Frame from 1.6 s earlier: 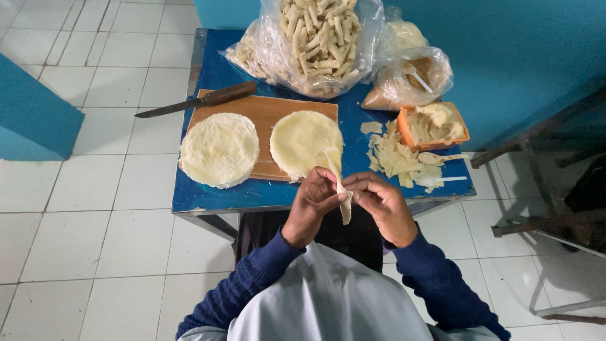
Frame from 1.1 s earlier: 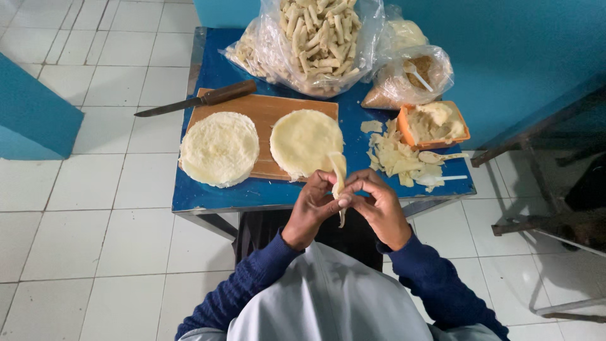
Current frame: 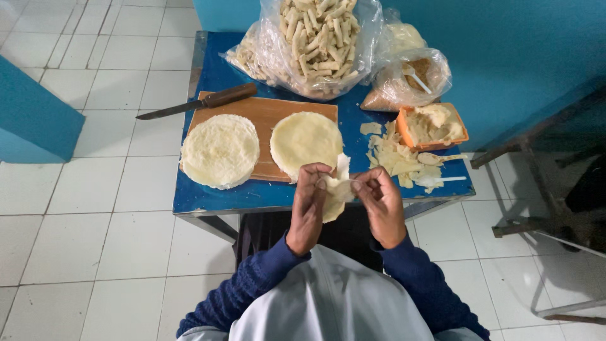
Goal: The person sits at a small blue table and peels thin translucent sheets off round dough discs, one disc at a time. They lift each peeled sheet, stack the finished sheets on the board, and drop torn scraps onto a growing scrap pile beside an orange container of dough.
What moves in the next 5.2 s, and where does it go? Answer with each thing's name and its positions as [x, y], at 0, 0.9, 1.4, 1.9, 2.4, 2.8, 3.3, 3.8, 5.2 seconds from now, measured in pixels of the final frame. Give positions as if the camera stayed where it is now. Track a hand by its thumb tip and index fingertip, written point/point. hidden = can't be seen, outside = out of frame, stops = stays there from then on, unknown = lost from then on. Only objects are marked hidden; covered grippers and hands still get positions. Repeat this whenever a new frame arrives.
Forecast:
round pale dough disc: [336, 191] [340, 192] [336, 187] [333, 180] [334, 190] [335, 185] [311, 175] [273, 170] [280, 137]
thin translucent dough sheet: hidden hidden hidden hidden hidden hidden [344, 188] [341, 180] [307, 140]
left hand: [324, 183]/[329, 172] [329, 178]/[331, 179] [337, 178]/[321, 161] [322, 159]/[325, 156] [316, 173]/[322, 170] [333, 172]/[323, 163] [297, 154]/[304, 157] [236, 147]/[247, 140] [278, 142]/[281, 121]
right hand: [354, 184]/[358, 183] [342, 174]/[351, 172] [350, 169]/[351, 166] [353, 172]/[348, 158] [349, 159]/[352, 161] [349, 165]/[348, 165] [362, 168]/[348, 162] [375, 177]/[368, 170] [302, 172]/[310, 158]

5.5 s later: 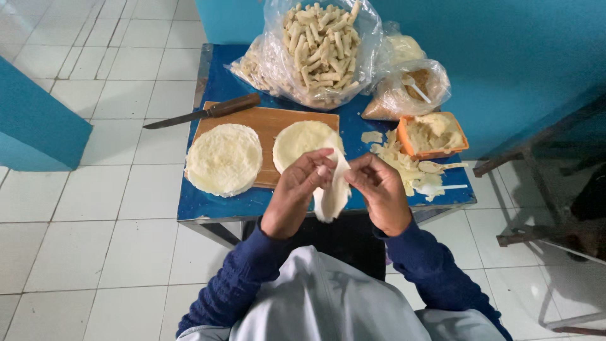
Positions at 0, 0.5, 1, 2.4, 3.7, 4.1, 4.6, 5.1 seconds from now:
round pale dough disc: [332, 188] [344, 215] [341, 212] [345, 216] [359, 220] [355, 220] [364, 232] [357, 222]
left hand: [324, 171]/[328, 155] [345, 207]/[340, 199] [338, 208]/[339, 205] [336, 208]/[335, 211] [343, 199]/[338, 194] [345, 203]/[350, 191] [371, 215]/[353, 204] [342, 199]/[341, 194]
right hand: [349, 173]/[351, 173] [362, 204]/[356, 204] [351, 212]/[350, 211] [366, 214]/[363, 216] [375, 197]/[376, 195] [356, 206]/[358, 195] [370, 200]/[369, 203] [360, 211]/[369, 200]

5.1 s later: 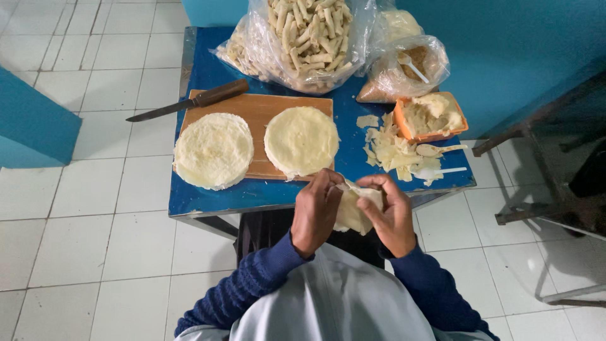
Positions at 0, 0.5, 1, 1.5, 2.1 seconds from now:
round pale dough disc: [354, 208] [353, 197] [354, 200] [340, 202] [303, 185]
left hand: [338, 186]/[338, 181] [335, 196]/[338, 193] [340, 181]/[333, 183] [336, 177]/[339, 174] [266, 153]/[272, 149]
right hand: [357, 197]/[366, 186] [374, 168]/[377, 173] [384, 180]/[381, 184] [360, 188]/[340, 180] [368, 189]/[354, 182]

